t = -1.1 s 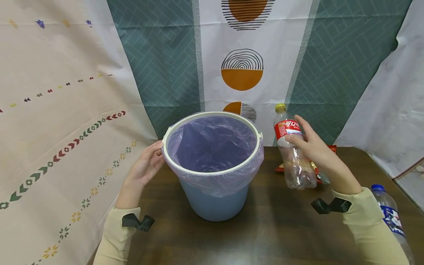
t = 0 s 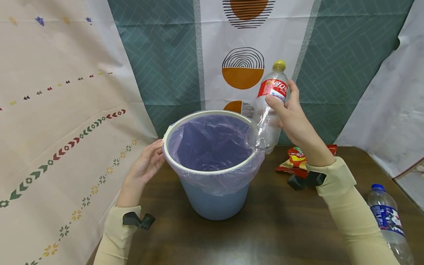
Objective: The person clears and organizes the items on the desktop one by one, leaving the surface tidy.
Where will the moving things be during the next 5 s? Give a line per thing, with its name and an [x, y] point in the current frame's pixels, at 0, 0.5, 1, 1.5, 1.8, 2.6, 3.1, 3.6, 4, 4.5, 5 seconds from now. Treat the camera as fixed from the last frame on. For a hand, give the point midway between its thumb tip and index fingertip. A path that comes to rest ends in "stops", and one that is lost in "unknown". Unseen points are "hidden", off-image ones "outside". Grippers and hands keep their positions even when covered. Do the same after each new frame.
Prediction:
clear cola bottle with red label and yellow cap: [270, 109] [242, 107] [215, 137] [212, 169] stops
right hand: [276, 86] [242, 95] [212, 132] [212, 136] [213, 138] [244, 127] [268, 124] [281, 141] [289, 146] [290, 161] [294, 171]

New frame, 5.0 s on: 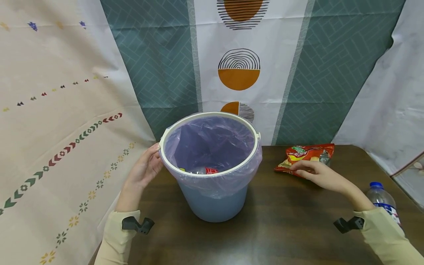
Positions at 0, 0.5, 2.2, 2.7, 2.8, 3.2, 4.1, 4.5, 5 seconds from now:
clear water bottle with blue label and blue cap: [388, 211] [388, 211] hidden hidden hidden [374, 213] [351, 185] [342, 179] [334, 173]
right hand: [292, 171] [310, 169] unknown

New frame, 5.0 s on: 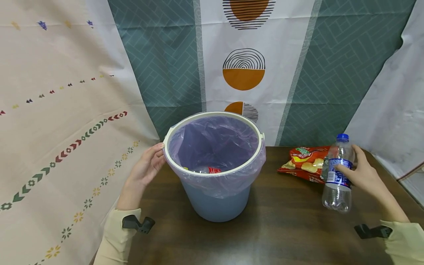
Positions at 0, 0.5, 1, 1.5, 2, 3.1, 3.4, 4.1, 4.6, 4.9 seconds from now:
clear water bottle with blue label and blue cap: [339, 174] [334, 166] [327, 163] [325, 162] [319, 151] [306, 134] [303, 132] [295, 124] [292, 119] [294, 111]
right hand: [345, 154] [341, 147] [333, 144] [331, 142] [328, 136] [318, 116] [315, 115] [310, 106] [309, 99] [313, 93]

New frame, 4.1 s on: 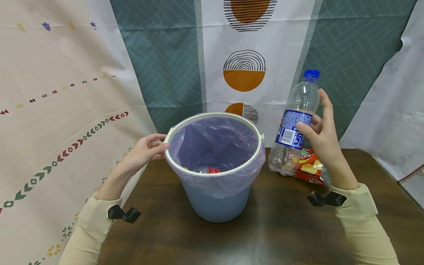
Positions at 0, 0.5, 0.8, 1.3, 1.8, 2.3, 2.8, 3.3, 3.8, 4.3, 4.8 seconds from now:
clear water bottle with blue label and blue cap: [295, 125] [292, 120] [294, 112] [282, 107] [256, 124] [223, 161] stops
right hand: [309, 107] [308, 101] [312, 94] [301, 97] [269, 109] [267, 110] [280, 113] [289, 121] [289, 136] [294, 145] [304, 148]

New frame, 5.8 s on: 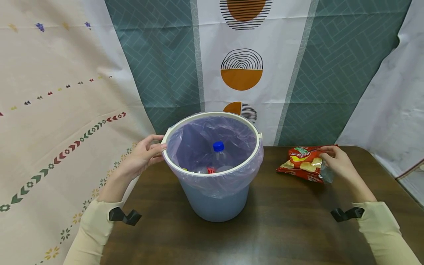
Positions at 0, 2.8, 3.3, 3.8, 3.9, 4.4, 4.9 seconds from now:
red Lay's chip bag: [307, 163] hidden hidden [306, 161] [306, 159] [307, 157] [308, 149]

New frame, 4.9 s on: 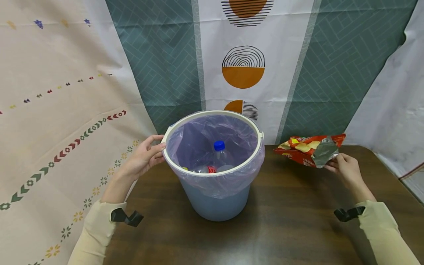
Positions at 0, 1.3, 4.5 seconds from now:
red Lay's chip bag: [310, 150] hidden [259, 115]

